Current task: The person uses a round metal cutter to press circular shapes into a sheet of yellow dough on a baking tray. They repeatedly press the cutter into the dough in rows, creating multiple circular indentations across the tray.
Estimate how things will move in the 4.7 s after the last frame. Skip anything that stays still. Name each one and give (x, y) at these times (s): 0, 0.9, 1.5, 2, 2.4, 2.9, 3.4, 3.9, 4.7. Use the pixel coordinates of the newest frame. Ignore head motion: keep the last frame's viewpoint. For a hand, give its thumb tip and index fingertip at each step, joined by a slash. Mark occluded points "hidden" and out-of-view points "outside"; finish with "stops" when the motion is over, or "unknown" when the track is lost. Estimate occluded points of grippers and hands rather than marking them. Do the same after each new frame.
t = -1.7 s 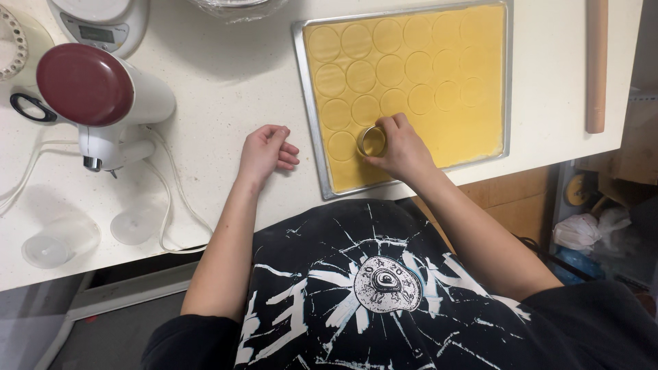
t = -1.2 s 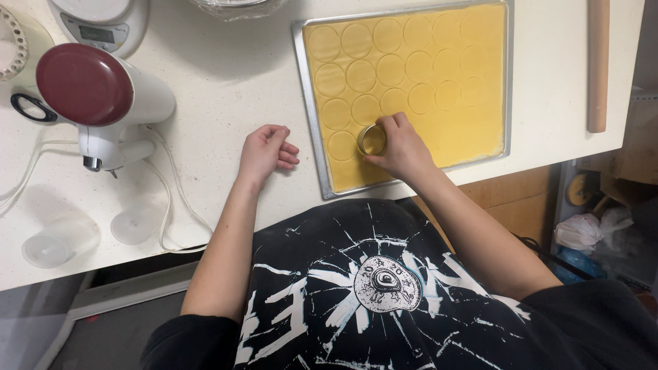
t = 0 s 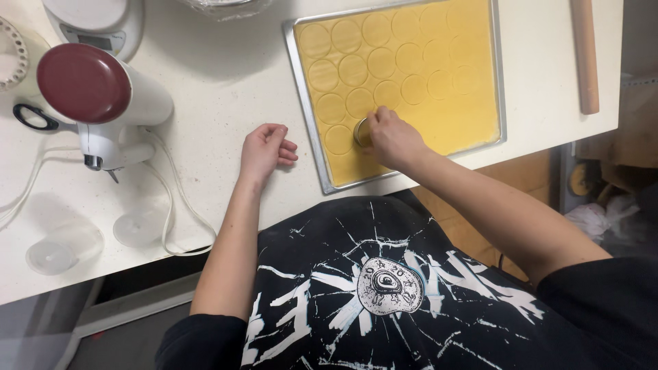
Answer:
round metal cutter: (367, 132) (397, 127) (397, 127) (396, 127) (396, 127) (397, 127) (427, 118) stops
right hand: (368, 154)/(374, 120) (397, 148)/(403, 113) (397, 148)/(402, 110) (396, 149)/(399, 108) (400, 147)/(398, 111) (400, 149)/(397, 115) (430, 138)/(434, 101) (427, 140)/(432, 103) (425, 140)/(427, 102)

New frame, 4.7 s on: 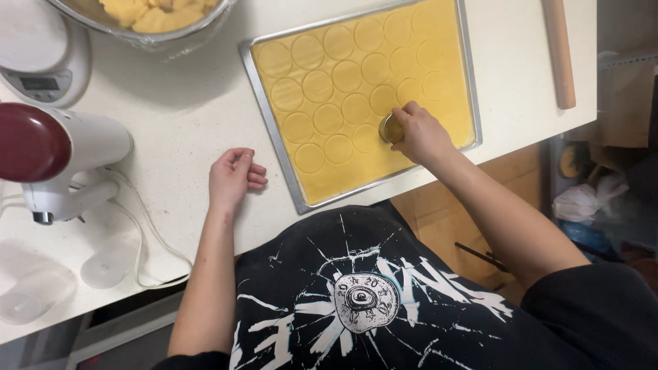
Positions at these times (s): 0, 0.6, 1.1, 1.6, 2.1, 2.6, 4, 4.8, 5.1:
round metal cutter: (393, 128) (391, 131) (394, 131) (410, 131) (410, 132) (409, 130) (438, 120) stops
left hand: (248, 153)/(254, 154) (246, 152)/(253, 153) (233, 146)/(242, 155) (230, 149)/(240, 157) stops
right hand: (396, 149)/(395, 111) (395, 153)/(398, 120) (397, 150)/(399, 113) (414, 149)/(415, 113) (413, 152)/(413, 113) (413, 152)/(409, 118) (441, 137)/(445, 106) stops

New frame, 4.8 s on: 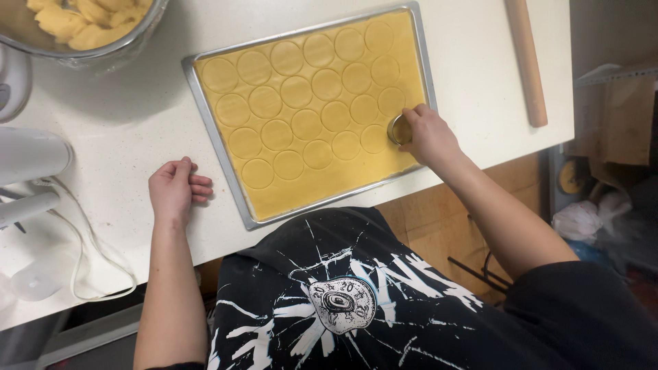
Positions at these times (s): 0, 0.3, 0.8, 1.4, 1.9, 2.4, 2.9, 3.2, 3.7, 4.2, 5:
round metal cutter: (401, 131) (401, 128) (401, 125) (424, 112) (322, 178) (284, 188) (279, 189) (278, 188) (278, 188) (280, 187) (285, 181)
left hand: (186, 159)/(197, 170) (184, 159)/(195, 169) (185, 157)/(197, 166) (182, 155)/(195, 163) (190, 157)/(199, 161) (203, 156)/(211, 157) stops
right hand: (404, 151)/(405, 111) (402, 150)/(405, 112) (405, 146)/(405, 116) (419, 130)/(433, 102) (322, 202)/(323, 161) (287, 211)/(281, 172) (282, 210)/(277, 171) (281, 210)/(276, 171) (280, 210)/(274, 170) (306, 216)/(303, 170) (286, 201)/(284, 163)

